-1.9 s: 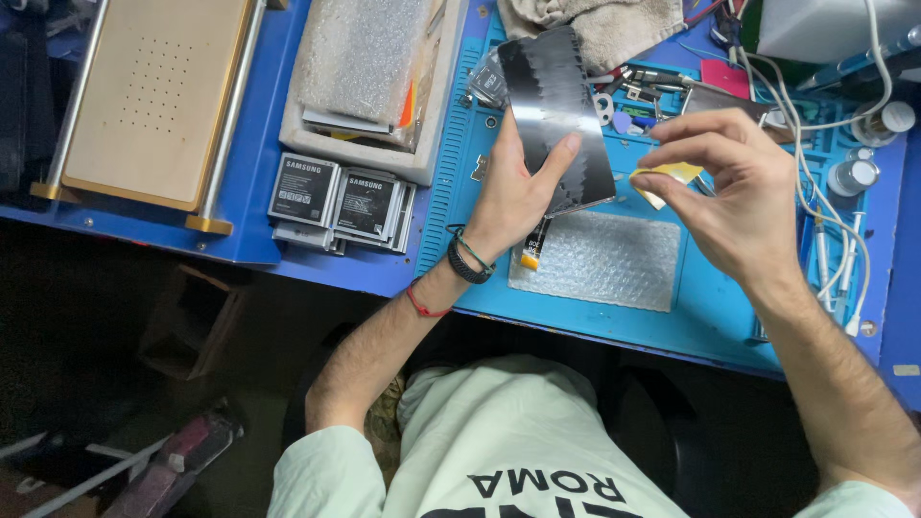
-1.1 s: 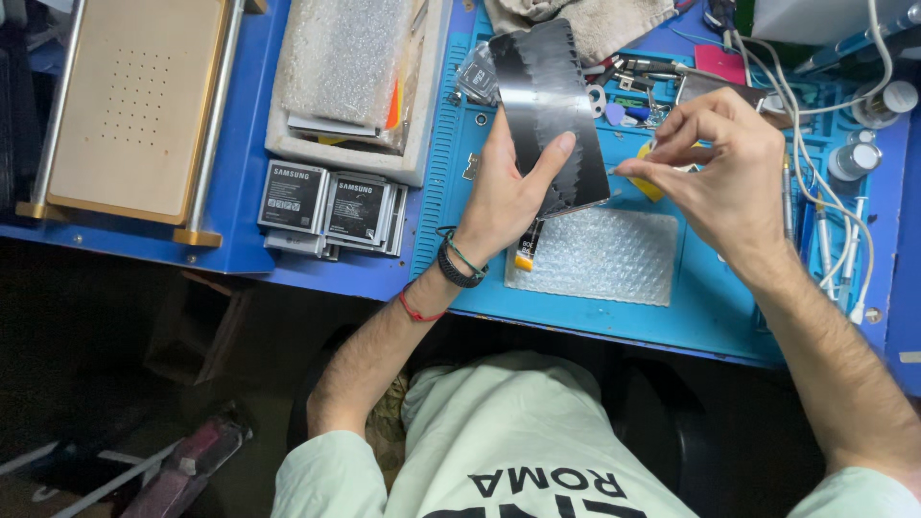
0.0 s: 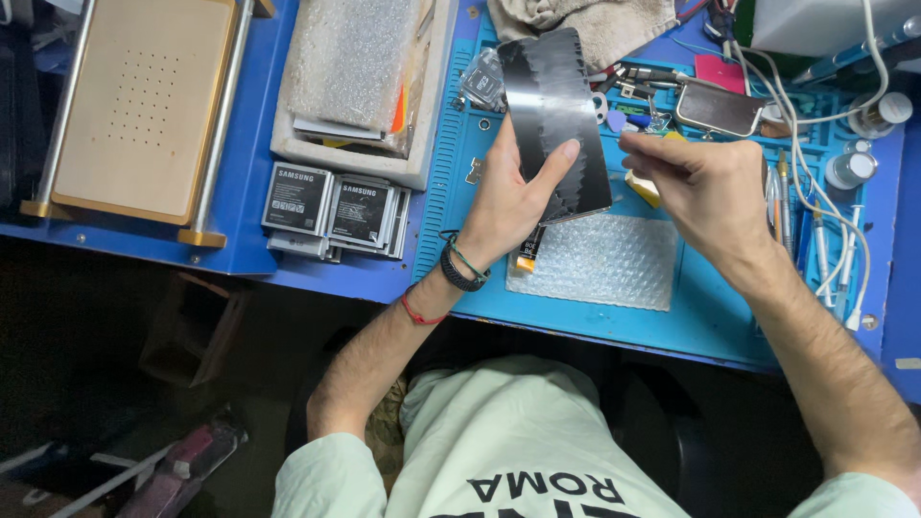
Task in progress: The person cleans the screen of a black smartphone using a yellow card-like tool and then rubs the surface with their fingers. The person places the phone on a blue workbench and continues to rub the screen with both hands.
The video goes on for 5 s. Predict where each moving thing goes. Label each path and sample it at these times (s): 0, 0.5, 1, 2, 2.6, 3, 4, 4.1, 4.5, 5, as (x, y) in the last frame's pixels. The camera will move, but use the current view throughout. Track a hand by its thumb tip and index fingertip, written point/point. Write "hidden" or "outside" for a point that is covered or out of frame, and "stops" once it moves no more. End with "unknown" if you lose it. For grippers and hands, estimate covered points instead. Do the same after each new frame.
black smartphone screen panel: (555, 127) (555, 130) (554, 128) (549, 123) (628, 150) (639, 231) (594, 217) (591, 217) (589, 215) (585, 212)
left hand: (573, 142)/(559, 93) (563, 138)/(553, 93) (561, 136)/(533, 77) (517, 135)/(499, 97) (580, 170)/(603, 145) (628, 209)/(645, 200) (601, 185)/(594, 161) (597, 184)/(592, 157) (598, 182)/(593, 153) (594, 176)/(586, 147)
right hand: (636, 161)/(627, 135) (623, 173)/(612, 139) (624, 170)/(616, 163) (609, 190)/(608, 182) (714, 79)/(713, 75) (634, 131)/(644, 120) (617, 130)/(622, 142) (622, 133)/(617, 139) (617, 136)/(613, 138) (621, 129)/(608, 131)

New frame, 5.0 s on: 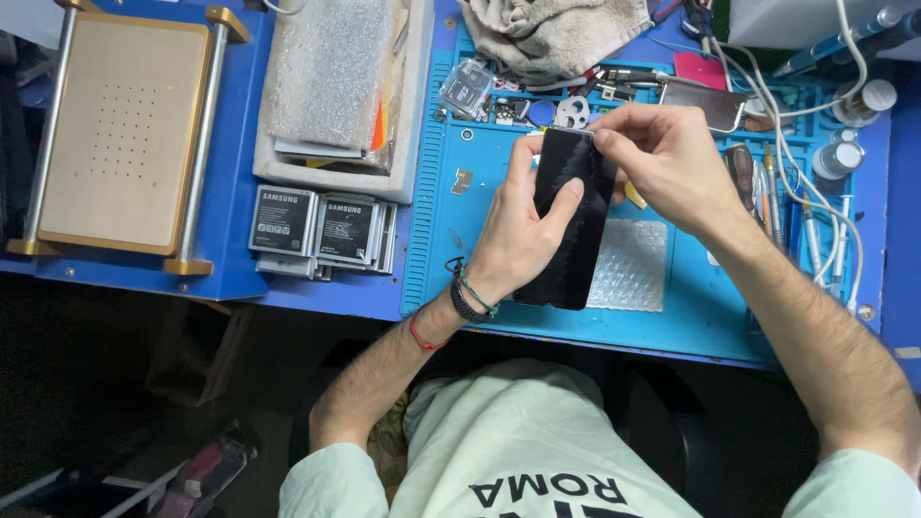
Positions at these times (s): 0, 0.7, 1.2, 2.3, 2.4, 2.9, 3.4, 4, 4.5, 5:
black smartphone screen panel: (566, 219) (563, 218) (564, 218) (561, 218) (561, 220) (554, 216) (556, 230) (555, 235) stops
left hand: (571, 183)/(562, 155) (567, 180)/(558, 149) (566, 183)/(555, 152) (556, 179)/(552, 145) (558, 180)/(553, 146) (537, 170)/(536, 139) (557, 153)/(569, 152) (564, 165)/(575, 163) (565, 170)/(565, 183) (567, 169)/(574, 168)
right hand: (597, 134)/(584, 137) (587, 134)/(580, 137) (588, 131)/(580, 136) (578, 136)/(572, 152) (584, 134)/(574, 147) (579, 163)/(586, 162) (613, 143)/(598, 150) (590, 150)/(581, 151) (597, 164)/(589, 160) (608, 148)/(603, 160)

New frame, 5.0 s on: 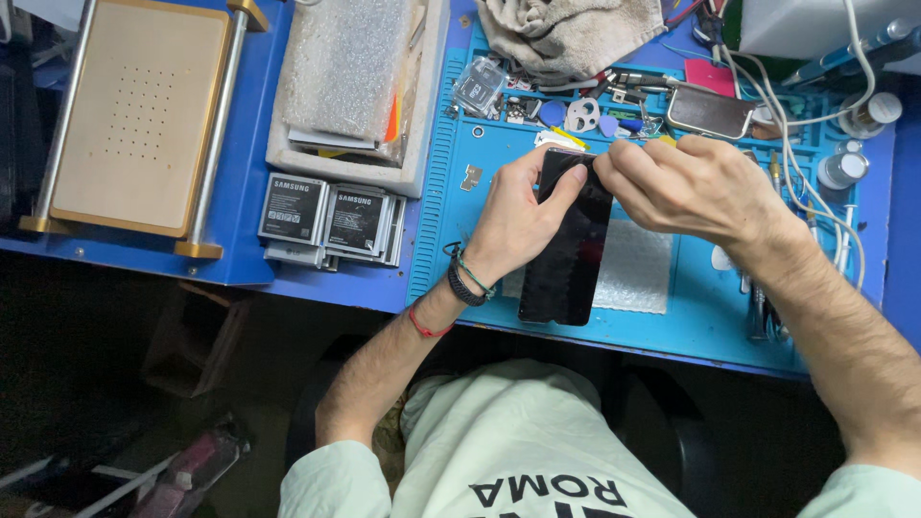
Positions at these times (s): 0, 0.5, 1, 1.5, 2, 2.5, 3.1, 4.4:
black smartphone screen panel: (567, 236) (568, 236) (566, 235) (567, 236) (567, 239) (568, 238) (550, 212) (558, 220)
left hand: (582, 168)/(587, 168) (581, 166)/(590, 157) (578, 163)/(586, 154) (581, 167)/(585, 169) (585, 173)/(584, 187) (584, 168)/(588, 168) (545, 138)/(557, 127) (563, 146)/(573, 144)
right hand: (623, 148)/(617, 161) (623, 146)/(616, 155) (614, 157)/(613, 153) (624, 160)/(618, 157) (601, 175)/(619, 165) (618, 148)/(623, 156) (647, 133)/(650, 135) (631, 188)/(601, 181)

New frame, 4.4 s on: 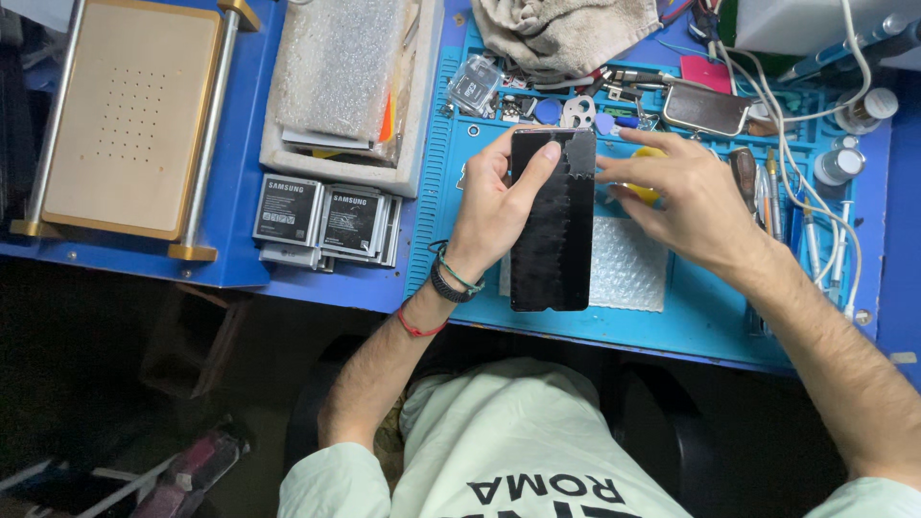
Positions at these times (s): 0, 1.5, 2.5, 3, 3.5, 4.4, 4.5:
left hand: (556, 145)/(567, 142) (556, 146)/(567, 140) (567, 145)/(573, 158) (541, 145)/(558, 168) stops
right hand: (626, 186)/(596, 179) (610, 186)/(602, 167) (576, 150)/(588, 180) (570, 149)/(579, 177) (573, 158)/(578, 180) (578, 161)/(580, 182) (589, 158)/(577, 173)

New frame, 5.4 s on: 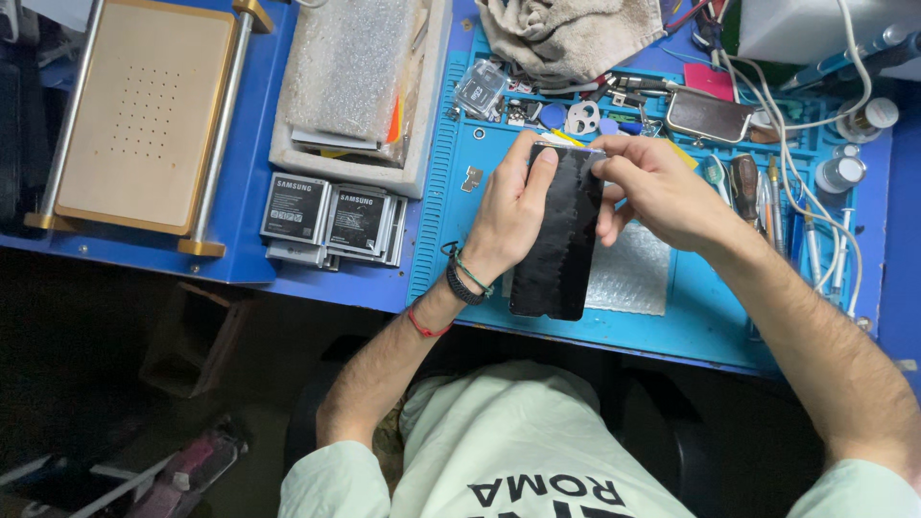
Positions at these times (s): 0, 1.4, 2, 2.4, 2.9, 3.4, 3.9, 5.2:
right hand: (592, 168)/(574, 176) (591, 154)/(576, 174) (602, 142)/(583, 170) (597, 157)/(576, 173) (591, 150)/(581, 172) (587, 151)/(579, 170) (592, 149)/(579, 167) (600, 150)/(571, 177)

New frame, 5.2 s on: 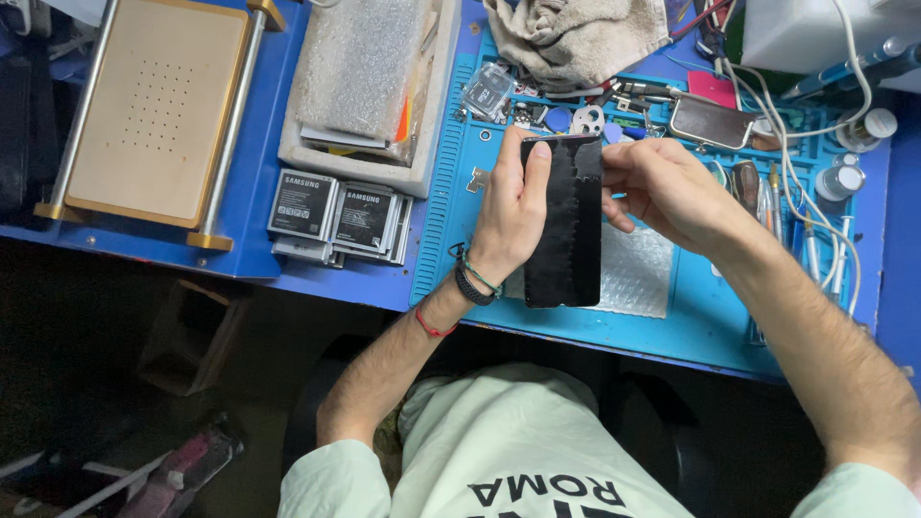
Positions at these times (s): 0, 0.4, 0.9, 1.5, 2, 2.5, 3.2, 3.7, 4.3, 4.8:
left hand: (536, 151)/(545, 162) (540, 155)/(548, 168) (545, 151)/(544, 161) (547, 151)/(540, 159) (547, 151)/(540, 160) (549, 151)/(541, 159) (555, 153)/(547, 157) (556, 153)/(549, 159) (557, 151)/(548, 157) (558, 144)/(549, 175)
right hand: (606, 154)/(577, 180) (598, 146)/(578, 182) (616, 138)/(606, 139) (623, 133)/(611, 145) (618, 139)/(612, 151) (618, 142)/(618, 160) (615, 152)/(618, 158) (624, 154)/(620, 159) (612, 139)/(630, 152) (604, 146)/(623, 161)

